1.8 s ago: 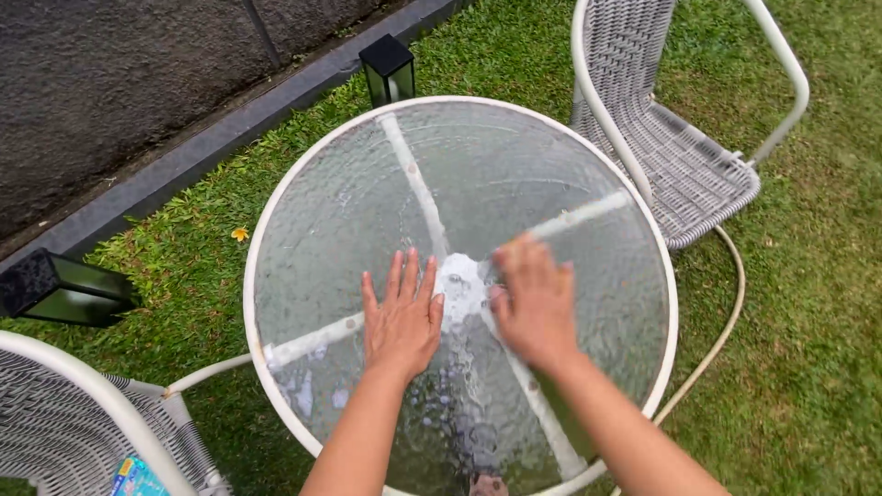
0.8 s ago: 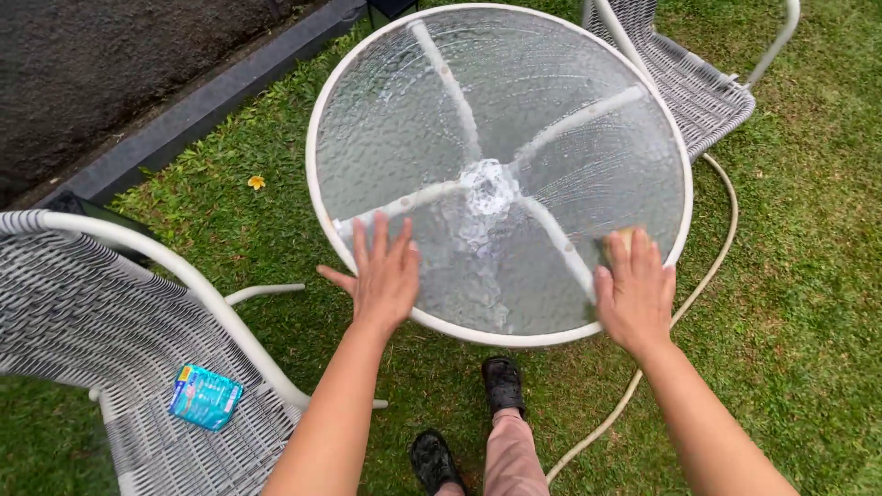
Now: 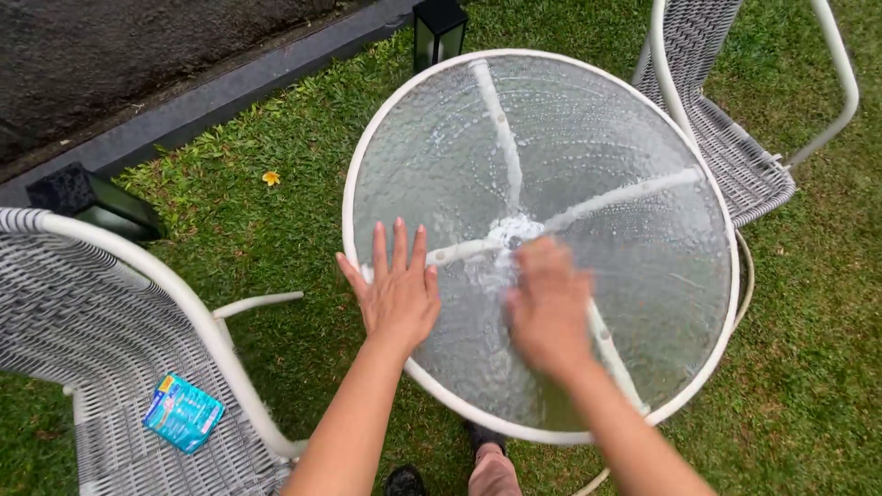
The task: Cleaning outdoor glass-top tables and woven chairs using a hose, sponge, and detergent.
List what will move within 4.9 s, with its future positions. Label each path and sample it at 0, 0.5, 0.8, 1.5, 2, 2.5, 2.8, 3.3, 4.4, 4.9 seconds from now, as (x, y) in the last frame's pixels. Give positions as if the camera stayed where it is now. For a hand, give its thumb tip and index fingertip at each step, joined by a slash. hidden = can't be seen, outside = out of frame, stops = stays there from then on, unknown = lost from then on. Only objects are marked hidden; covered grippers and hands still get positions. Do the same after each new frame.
soapy yellow and blue sponge: (540, 254) (531, 179) (566, 55) (634, 198) (695, 325) (350, 304) (469, 207) (628, 78) (604, 373) (689, 310)
left hand: (429, 269)/(419, 228) (468, 196)/(459, 160) (475, 175)/(465, 139) (458, 155)/(446, 123) (467, 270)/(465, 231) (303, 291)/(317, 271) (342, 219)/(319, 212) (365, 181)/(359, 179) (417, 338)/(353, 314) (576, 399)/(572, 337)
right hand: (511, 297)/(521, 254) (521, 225)/(517, 185) (536, 76)/(555, 50) (621, 93)/(634, 125) (660, 342)/(694, 318) (385, 358)/(349, 329) (335, 207)/(338, 199) (596, 97)/(607, 72) (567, 406)/(575, 371) (650, 327)/(673, 297)

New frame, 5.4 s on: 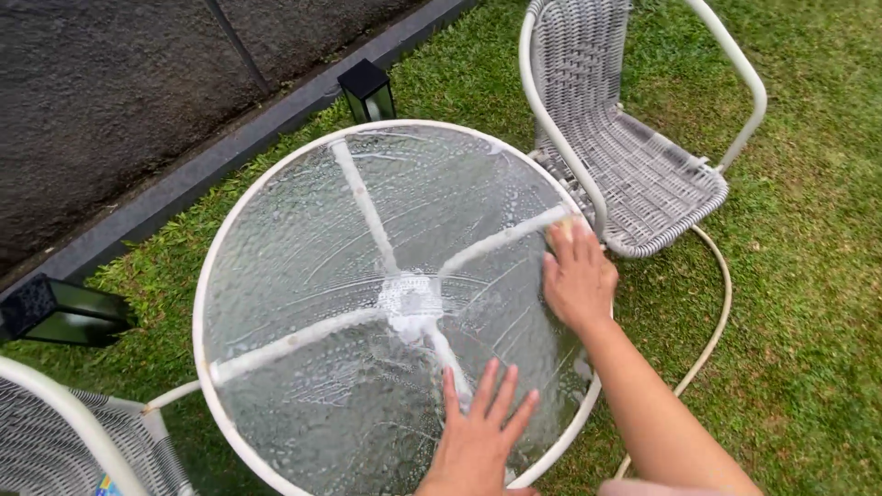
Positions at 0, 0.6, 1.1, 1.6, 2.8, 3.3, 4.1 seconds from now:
round glass-top table with white frame: (409, 306) (356, 292) (233, 252) (208, 217) (191, 176) (243, 169) (265, 212)
soapy yellow and blue sponge: (568, 229) (547, 236) (359, 127) (312, 80) (245, 209) hidden hidden
left hand: (531, 493)/(532, 394) (455, 416)/(468, 359) (257, 335)/(250, 251) (203, 232)/(194, 190) (50, 113)/(29, 59) (117, 121)/(99, 80) (193, 176)/(191, 147)
right hand: (546, 259)/(556, 227) (515, 251)/(519, 238) (327, 140)/(346, 128) (278, 80)/(298, 75) (250, 215)/(245, 202) (300, 203)/(299, 191) (316, 241)/(318, 232)

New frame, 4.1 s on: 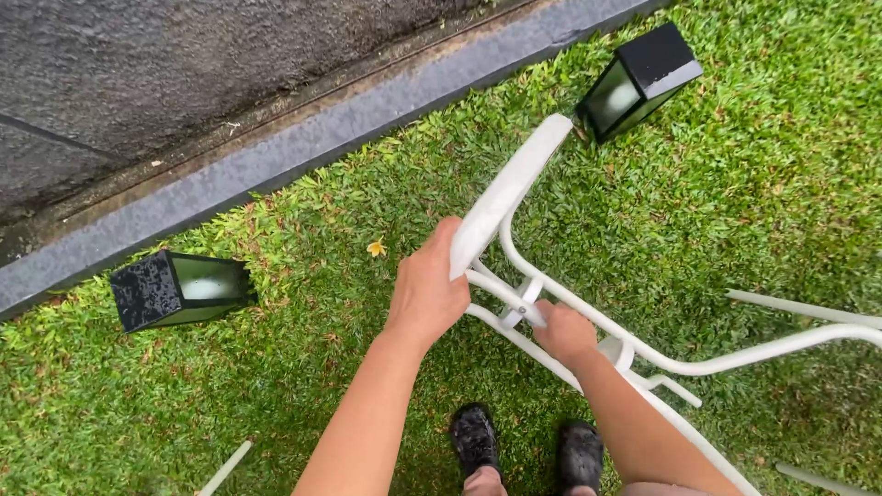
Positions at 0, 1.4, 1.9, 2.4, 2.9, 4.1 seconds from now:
round glass-top table with white frame: (488, 282) (503, 269) (507, 298) (485, 317) (519, 318) (514, 291)
soapy yellow and blue sponge: hidden (534, 117) (498, 178) (490, 231) (541, 251) (480, 219)
left hand: (457, 279)/(463, 222) (498, 205)/(494, 162) (516, 212)/(506, 168) (518, 216)/(508, 189) (487, 276)/(496, 237) (485, 251)/(479, 211)
right hand: (537, 334)/(537, 314) (525, 130)/(529, 113) (486, 182)/(500, 153) (489, 249)/(490, 227) (536, 260)/(542, 254) (471, 242)/(475, 226)

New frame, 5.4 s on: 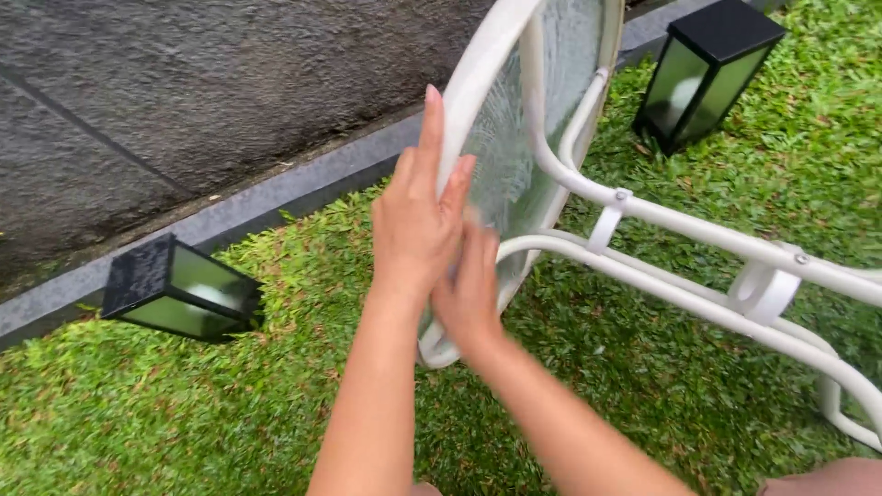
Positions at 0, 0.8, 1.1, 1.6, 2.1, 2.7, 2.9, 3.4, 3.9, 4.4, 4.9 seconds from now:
round glass-top table with white frame: (537, 172) (520, 140) (538, 151) (561, 160) (533, 175) (553, 144) (559, 142) (568, 134) (550, 134) (547, 131) (594, 123)
soapy yellow and blue sponge: (471, 223) (542, 150) (519, 207) (472, 325) (499, 288) (505, 224) (514, 221) (555, 274) (556, 231) (558, 191) (577, 224)
left hand: (473, 165)/(433, 96) (423, 191)/(412, 96) (444, 188)/(436, 90) (468, 219)/(433, 142) (422, 257)/(385, 210) (439, 193)/(429, 122) (444, 187)/(434, 120) (449, 170)/(436, 112) (442, 187)/(402, 144) (437, 188)/(395, 141) (479, 183)/(472, 112)
right hand: (448, 246)/(467, 218) (532, 160)/(549, 146) (517, 182)/(528, 179) (467, 346)/(462, 318) (484, 300)/(492, 278) (488, 270)/(492, 245) (498, 258)/(495, 241) (565, 270)/(569, 260) (582, 164)/(581, 159) (557, 195)/(561, 176) (587, 220)/(578, 225)

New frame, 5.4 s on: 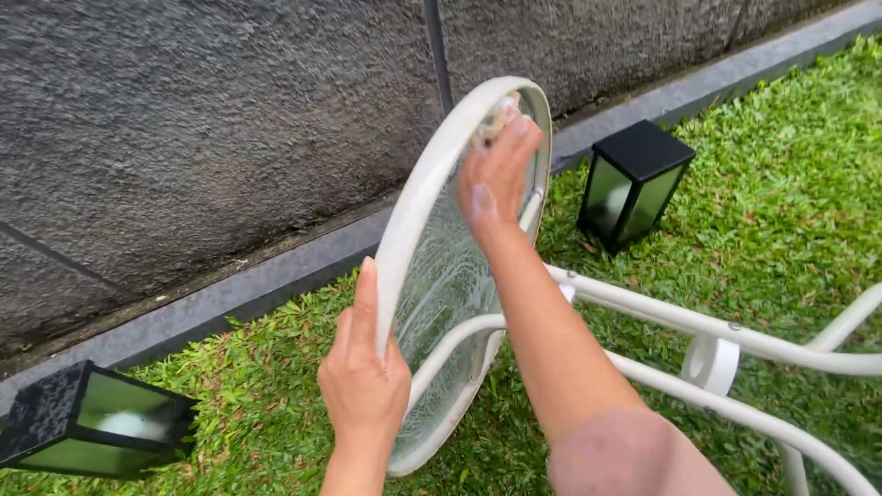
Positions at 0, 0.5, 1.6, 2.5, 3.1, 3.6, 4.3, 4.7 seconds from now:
round glass-top table with white frame: (471, 273) (470, 283) (505, 284) (510, 273) (504, 278) (494, 279) (511, 269) (506, 278)
soapy yellow and blue sponge: (496, 124) (500, 195) (726, 319) outside (848, 344) (588, 325) (563, 317) (509, 315)
left hand: (384, 331)/(365, 262) (387, 335)/(366, 261) (610, 338)/(593, 285) (679, 364)/(709, 307) (665, 360)/(676, 309) (521, 343)/(523, 311) (472, 377)/(462, 357) (440, 405)/(431, 382)
right hand: (489, 143)/(519, 115) (488, 204)/(506, 182) (752, 343)/(720, 308) outside (858, 370)/(853, 354) (582, 348)/(578, 330) (562, 345)/(548, 306) (503, 328)/(496, 310)

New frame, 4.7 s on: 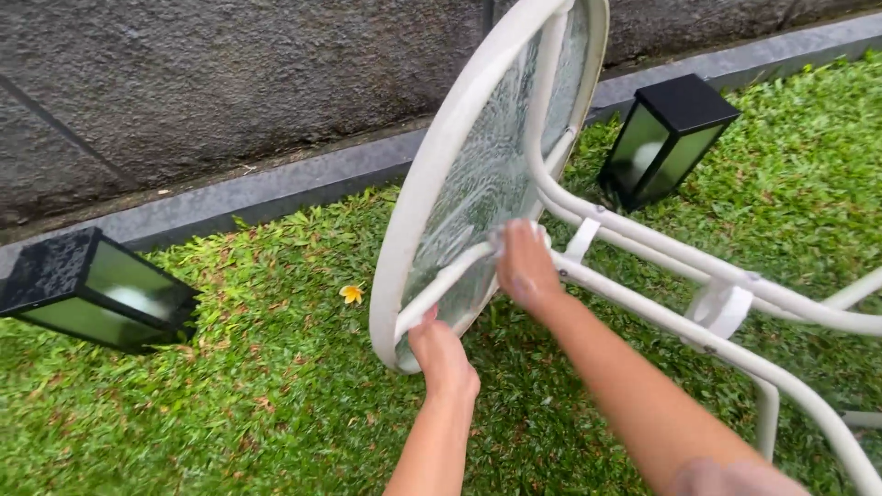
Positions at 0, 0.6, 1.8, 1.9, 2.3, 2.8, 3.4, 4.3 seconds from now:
round glass-top table with white frame: (517, 200) (520, 200) (531, 188) (522, 185) (528, 186) (545, 190) (549, 195) (513, 198)
soapy yellow and blue sponge: (513, 238) (450, 272) (662, 260) (719, 293) (822, 355) outside outside (768, 263)
left hand: (435, 310)/(428, 291) (438, 320)/(442, 291) (613, 281)/(633, 245) (615, 280)/(628, 247) (689, 321)/(686, 298) (712, 332)/(688, 292) (691, 318)/(675, 281) (641, 302)/(645, 282)
right hand: (505, 250)/(501, 232) (441, 283)/(436, 271) (657, 284)/(658, 251) (719, 324)/(710, 285) (795, 358)/(802, 339) outside outside (787, 275)/(785, 250)

